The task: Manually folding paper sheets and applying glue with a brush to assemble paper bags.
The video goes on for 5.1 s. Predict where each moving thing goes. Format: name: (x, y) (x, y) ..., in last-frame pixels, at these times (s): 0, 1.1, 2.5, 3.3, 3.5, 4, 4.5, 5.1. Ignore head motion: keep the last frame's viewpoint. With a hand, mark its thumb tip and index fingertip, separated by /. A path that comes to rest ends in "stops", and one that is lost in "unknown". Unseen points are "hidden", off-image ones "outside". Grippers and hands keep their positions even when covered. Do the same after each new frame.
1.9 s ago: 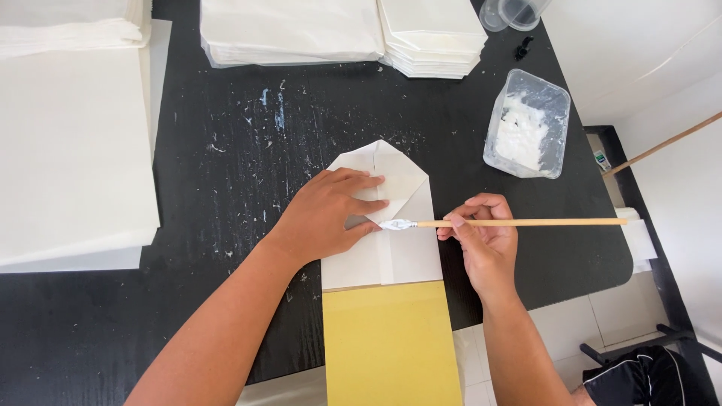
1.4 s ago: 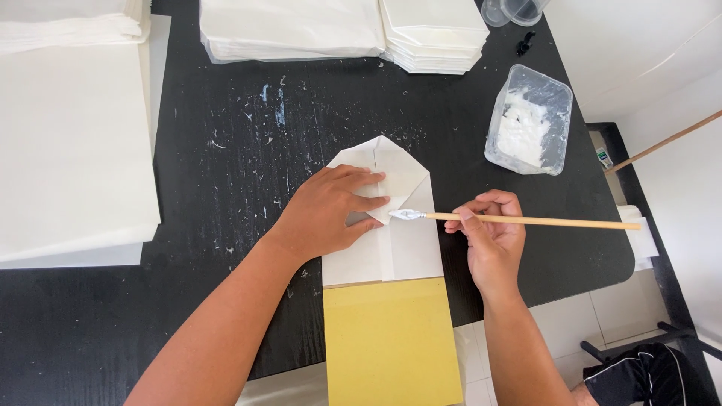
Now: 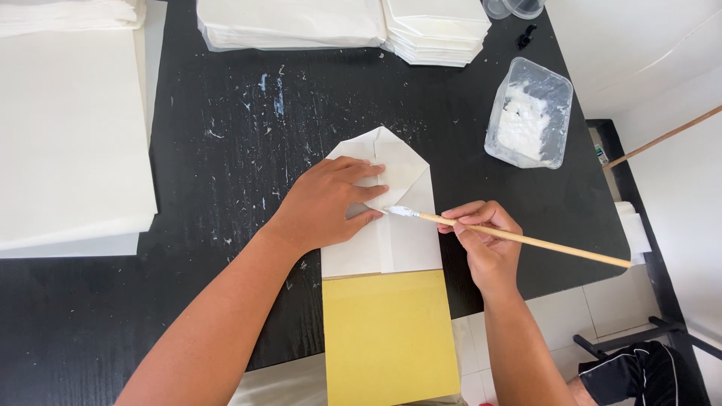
wooden glue brush: (510, 237) (525, 224) (521, 234) (528, 230) (525, 235) (497, 231) (505, 213) (530, 203)
left hand: (379, 215)/(383, 191) (378, 215)/(384, 192) (379, 216)/(383, 192) (378, 216)/(384, 191) (373, 217)/(378, 176) (368, 220)/(374, 175) (370, 220)/(377, 199) (371, 219)/(378, 195)
right hand: (455, 223)/(466, 227) (473, 207)/(483, 212) (470, 215)/(477, 219) (479, 205)/(487, 212) (471, 211)/(481, 215) (429, 215)/(438, 215) (454, 204)/(462, 208) (472, 190)/(481, 194)

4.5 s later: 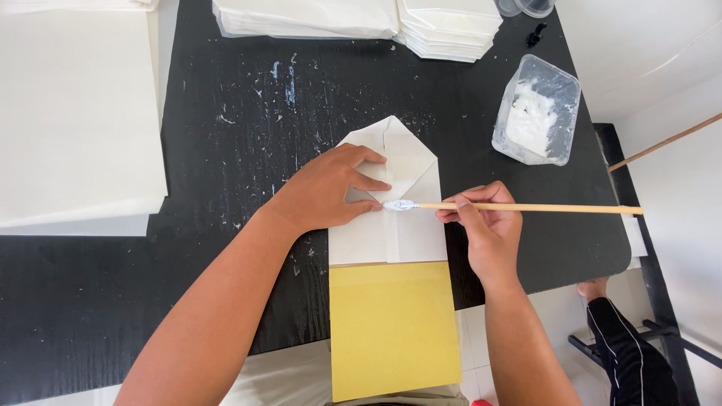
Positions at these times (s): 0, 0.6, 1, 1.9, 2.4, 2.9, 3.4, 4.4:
wooden glue brush: (513, 208) (538, 199) (540, 197) (611, 73) (568, 72) (580, 67) stops
white paper bag with yellow card insert: (388, 249) (388, 248) (389, 247) (372, 241) (373, 241) (377, 249) stops
left hand: (378, 212)/(385, 191) (379, 211)/(386, 187) (378, 210)/(386, 184) (360, 195)/(378, 167) (356, 196)/(375, 169) (357, 191)/(368, 173) (359, 182)/(367, 148) (351, 186)/(353, 182)
right hand: (461, 198)/(470, 202) (480, 185)/(489, 189) (486, 182)/(493, 186) (582, 82)/(608, 67) (542, 88)/(565, 82) (407, 205)/(395, 168) (385, 183)/(384, 151) (387, 195)/(383, 159)

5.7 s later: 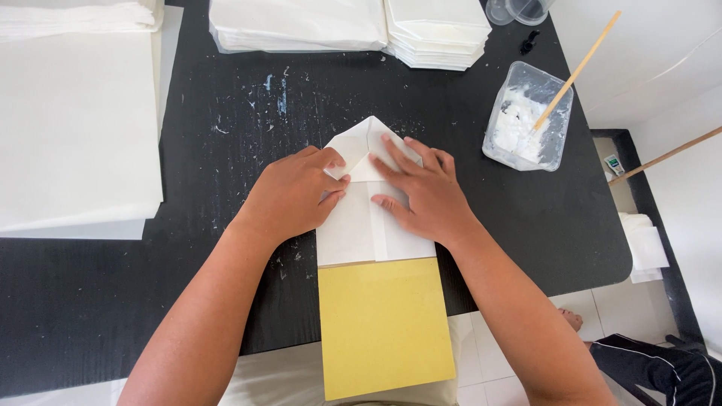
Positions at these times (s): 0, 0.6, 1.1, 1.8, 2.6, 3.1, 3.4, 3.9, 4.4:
white paper bag with yellow card insert: (377, 248) (374, 249) (375, 249) (380, 247) (378, 239) (365, 230) stops
left hand: (339, 193)/(342, 191) (345, 183)/(351, 165) (333, 197)/(336, 187) (374, 199)/(371, 159) (394, 210)/(376, 157) (394, 202)/(374, 151) (390, 198)/(367, 147) (347, 190)/(325, 166) (344, 188)/(337, 165)
right hand: (374, 195)/(374, 161) (386, 183)/(388, 149) (390, 185)/(392, 176) (387, 196)/(383, 168) (378, 209)/(393, 144) (377, 200)/(393, 141) (373, 197)/(393, 141) (366, 198)/(391, 141) (366, 189)/(370, 149)

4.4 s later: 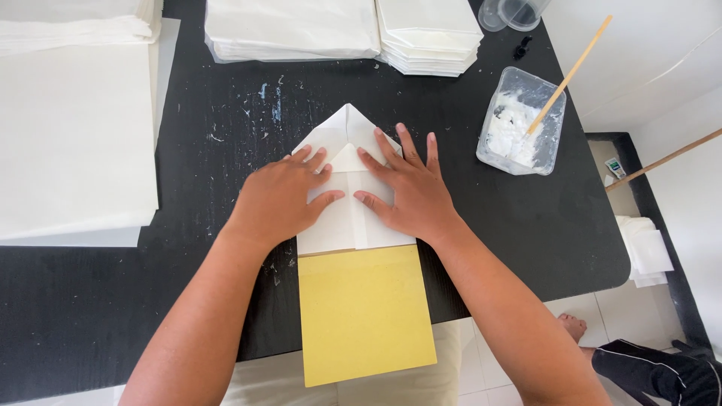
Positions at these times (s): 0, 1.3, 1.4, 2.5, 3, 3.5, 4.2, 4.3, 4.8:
wooden glue brush: (566, 80) (564, 83) (562, 82) (645, 67) (678, 70) (683, 75) (660, 79) (660, 80) (653, 85)
white paper bag with yellow card insert: (357, 236) (352, 233) (351, 234) (348, 238) (348, 240) (348, 240) (348, 242) (350, 241) (351, 255)
left hand: (334, 193)/(329, 171) (335, 178)/(325, 154) (334, 181)/(325, 157) (331, 192)/(328, 168) (331, 194)/(328, 169) (332, 193)/(328, 168) (332, 193)/(325, 148) (333, 190)/(318, 135) (337, 197)/(310, 141)
right hand: (357, 194)/(361, 156) (558, 95)/(564, 95) (552, 96)/(557, 94) (601, 89)/(604, 76) (598, 101)/(603, 87) (601, 107)/(608, 89) (599, 106)/(600, 90) (603, 106)/(605, 89) (602, 89)/(616, 68)

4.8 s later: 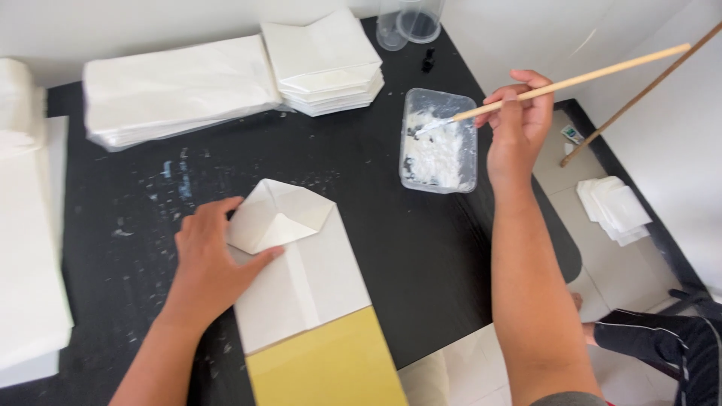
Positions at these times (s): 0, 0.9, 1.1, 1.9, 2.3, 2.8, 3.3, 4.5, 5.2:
wooden glue brush: (551, 88) (373, 136) (375, 148) (351, 163) (344, 168) (345, 165) (366, 150) (321, 177) (335, 174)
white paper bag with yellow card insert: (305, 312) (301, 326) (300, 323) (300, 316) (299, 318) (297, 317) (295, 317) (300, 327) (298, 326)
left hand: (278, 254)/(237, 203) (302, 262)/(293, 216) (298, 256)/(296, 216) (299, 243)/(293, 212) (301, 247)/(291, 212) (305, 253)/(287, 209) (296, 262)/(287, 219) (312, 262)/(293, 211) (313, 260)/(291, 209)
right hand: (510, 96)/(517, 73) (304, 151)/(316, 134) (311, 158)/(328, 142) (298, 172)/(317, 164) (290, 179)/(307, 170) (294, 175)/(313, 164) (317, 155)/(335, 146) (265, 199)/(276, 195) (274, 189)/(285, 187)

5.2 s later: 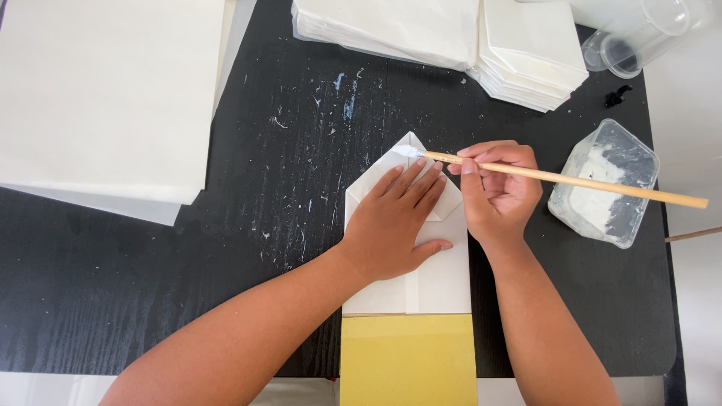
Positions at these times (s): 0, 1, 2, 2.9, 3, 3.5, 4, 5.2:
wooden glue brush: (549, 177) (534, 180) (541, 147) (547, 148) (549, 149) (547, 169) (543, 169) (558, 169)
right hand: (464, 160)/(478, 163) (453, 165)/(467, 166) (470, 141)/(481, 144) (472, 137)/(486, 142) (474, 135)/(488, 141) (471, 160)/(490, 152) (469, 156)/(487, 146) (479, 149)/(498, 144)

